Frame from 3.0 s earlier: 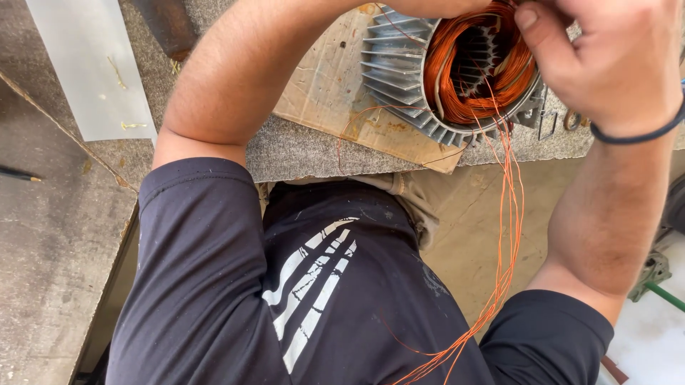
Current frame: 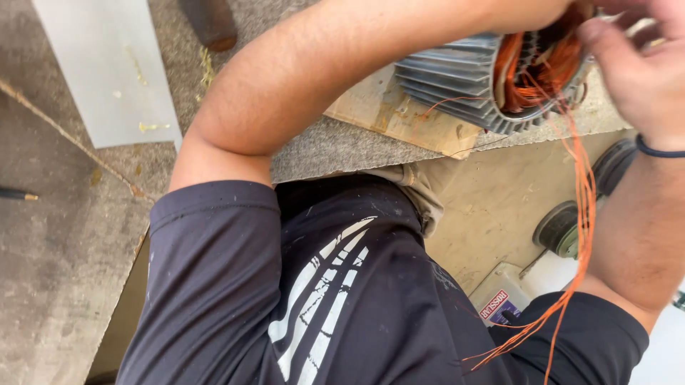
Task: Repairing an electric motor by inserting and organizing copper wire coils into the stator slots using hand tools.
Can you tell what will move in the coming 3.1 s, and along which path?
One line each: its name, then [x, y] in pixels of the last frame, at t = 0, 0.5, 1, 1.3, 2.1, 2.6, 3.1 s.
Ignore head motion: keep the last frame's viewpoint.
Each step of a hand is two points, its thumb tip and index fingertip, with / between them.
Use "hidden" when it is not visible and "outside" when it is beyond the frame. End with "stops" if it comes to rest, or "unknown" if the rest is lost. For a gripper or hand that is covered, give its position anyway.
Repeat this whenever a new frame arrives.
finned motor stator with copper windings: [503, 66] [490, 62] [488, 66] [481, 73] [486, 79] [487, 79] [495, 69]
right hand: [591, 24]/[604, 4] [571, 36]/[584, 11] [551, 12]/[566, 7] [541, 27]/[568, 4] [544, 33]/outside [601, 93]/[593, 90] [567, 202]/[525, 163]

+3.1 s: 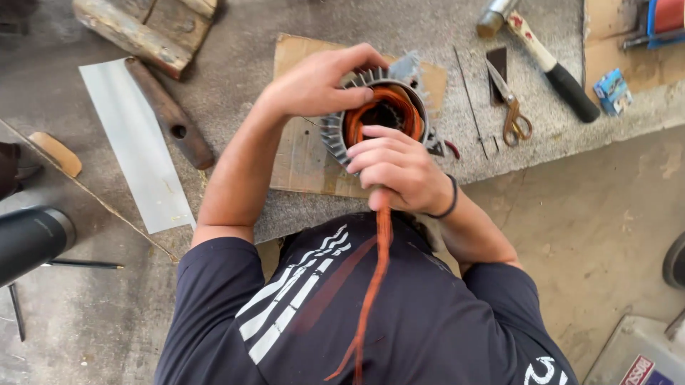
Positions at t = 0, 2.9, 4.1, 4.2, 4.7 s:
finned motor stator with copper windings: [377, 120] [379, 101] stops
left hand: [369, 91]/[385, 68] [324, 33]/outside [168, 65]/[186, 85] [169, 90]/[190, 107] [332, 149]/[335, 162]
right hand: [375, 204]/[368, 183] [453, 82]/[448, 59] outside [563, 30]/[536, 39] [390, 168]/[379, 174]

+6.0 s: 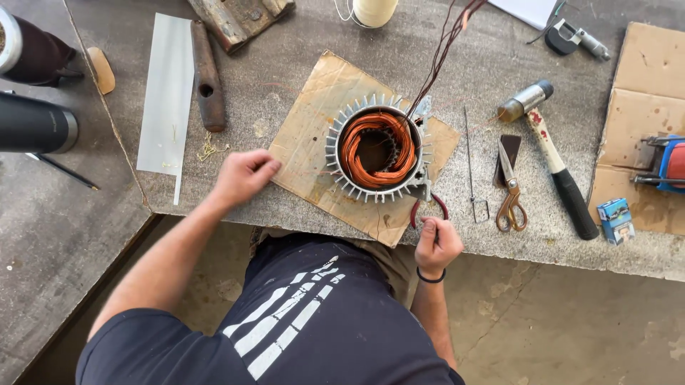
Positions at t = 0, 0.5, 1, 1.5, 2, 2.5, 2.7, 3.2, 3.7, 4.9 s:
left hand: [278, 165]/[275, 172] [288, 163]/[277, 172] [289, 163]/[277, 172] [288, 161]/[272, 174] [293, 156]/[274, 169] [304, 119]/[311, 115] [327, 93]/[353, 94] [336, 101]/[371, 102] [333, 101]/[364, 100] [339, 103]/[367, 102]
right hand: [431, 219]/[422, 219] [425, 214]/[418, 216] [419, 217]/[416, 220] [416, 207]/[413, 208] [420, 213]/[417, 213] [383, 219]/[426, 195] [380, 218]/[422, 198] [337, 242]/[384, 217] [327, 283]/[323, 250] [338, 297]/[335, 279]

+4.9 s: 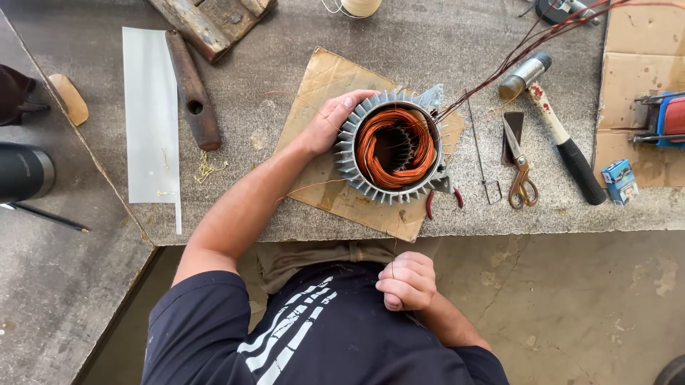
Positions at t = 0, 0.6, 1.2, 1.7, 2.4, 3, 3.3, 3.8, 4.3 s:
finned motor stator with copper windings: [392, 147] [394, 146] [401, 149] [414, 136] [424, 155] [420, 174] [422, 165] [425, 159] [425, 159]
stained cardboard sheet: [366, 144] [366, 144] [368, 143] [379, 143] [384, 150] [391, 145] stops
thin metal rod with hook: [477, 148] [477, 148] [477, 148] [477, 148] [477, 148] [477, 148] [484, 140] [527, 233] [505, 280]
left hand: [356, 101]/[383, 96] [355, 102]/[384, 99] [342, 132]/[367, 110] [381, 178]/[363, 153] [369, 253]/[386, 213] [368, 250]/[370, 242] [369, 249]/[379, 223] [363, 241]/[384, 236] [371, 257]/[382, 260]
right hand: [390, 305]/[378, 285] [479, 272]/[457, 252] [408, 222]/[445, 177] [416, 126]/[411, 79] [474, 123]/[408, 116] [487, 104]/[473, 106] [490, 169]/[497, 162] [534, 263]/[537, 262] [587, 328]/[587, 309]

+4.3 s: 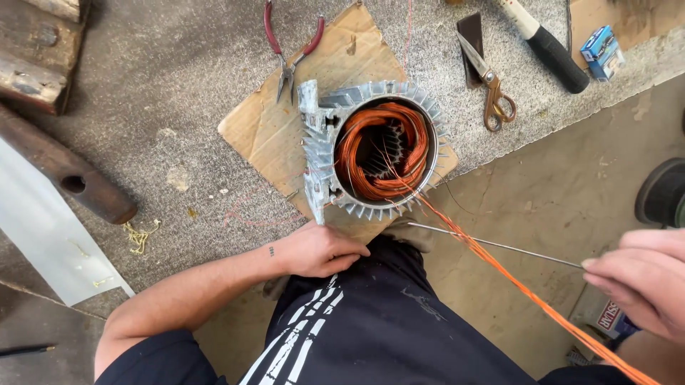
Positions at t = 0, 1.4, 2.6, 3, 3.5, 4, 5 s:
thin metal rod with hook: [498, 245] [463, 235] [457, 193] [463, 189] [447, 196] [385, 299] [414, 224]
left hand: [356, 258]/[367, 254] [347, 264]/[358, 263] [345, 262]/[358, 262] [345, 263]/[359, 262] [346, 262]/[360, 261] [350, 264]/[352, 264] [383, 323]/[361, 296]
right hand: [592, 281]/[590, 260] [564, 287]/[554, 259] [562, 186]/[510, 181] [525, 175]/[509, 174] [494, 189]/[481, 180] [434, 270]/[432, 265] [443, 239]/[439, 229]

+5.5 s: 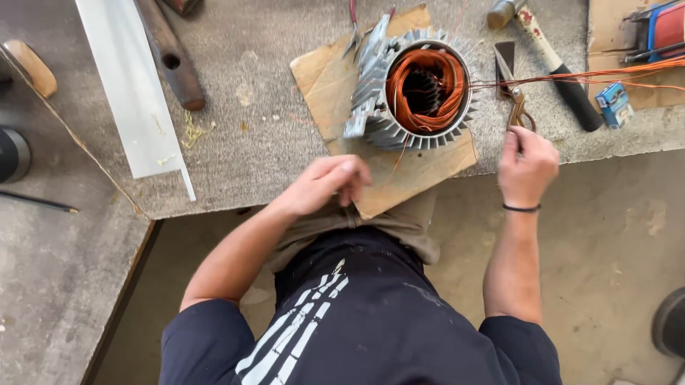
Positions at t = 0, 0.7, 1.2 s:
thin metal rod with hook: [516, 107] [436, 171] [469, 94]
left hand: [354, 163]/[367, 184] [353, 219]/[338, 234] [358, 147]/[359, 57]
right hand: [511, 134]/[510, 130] [424, 163]/[427, 165] [399, 138]/[413, 132]

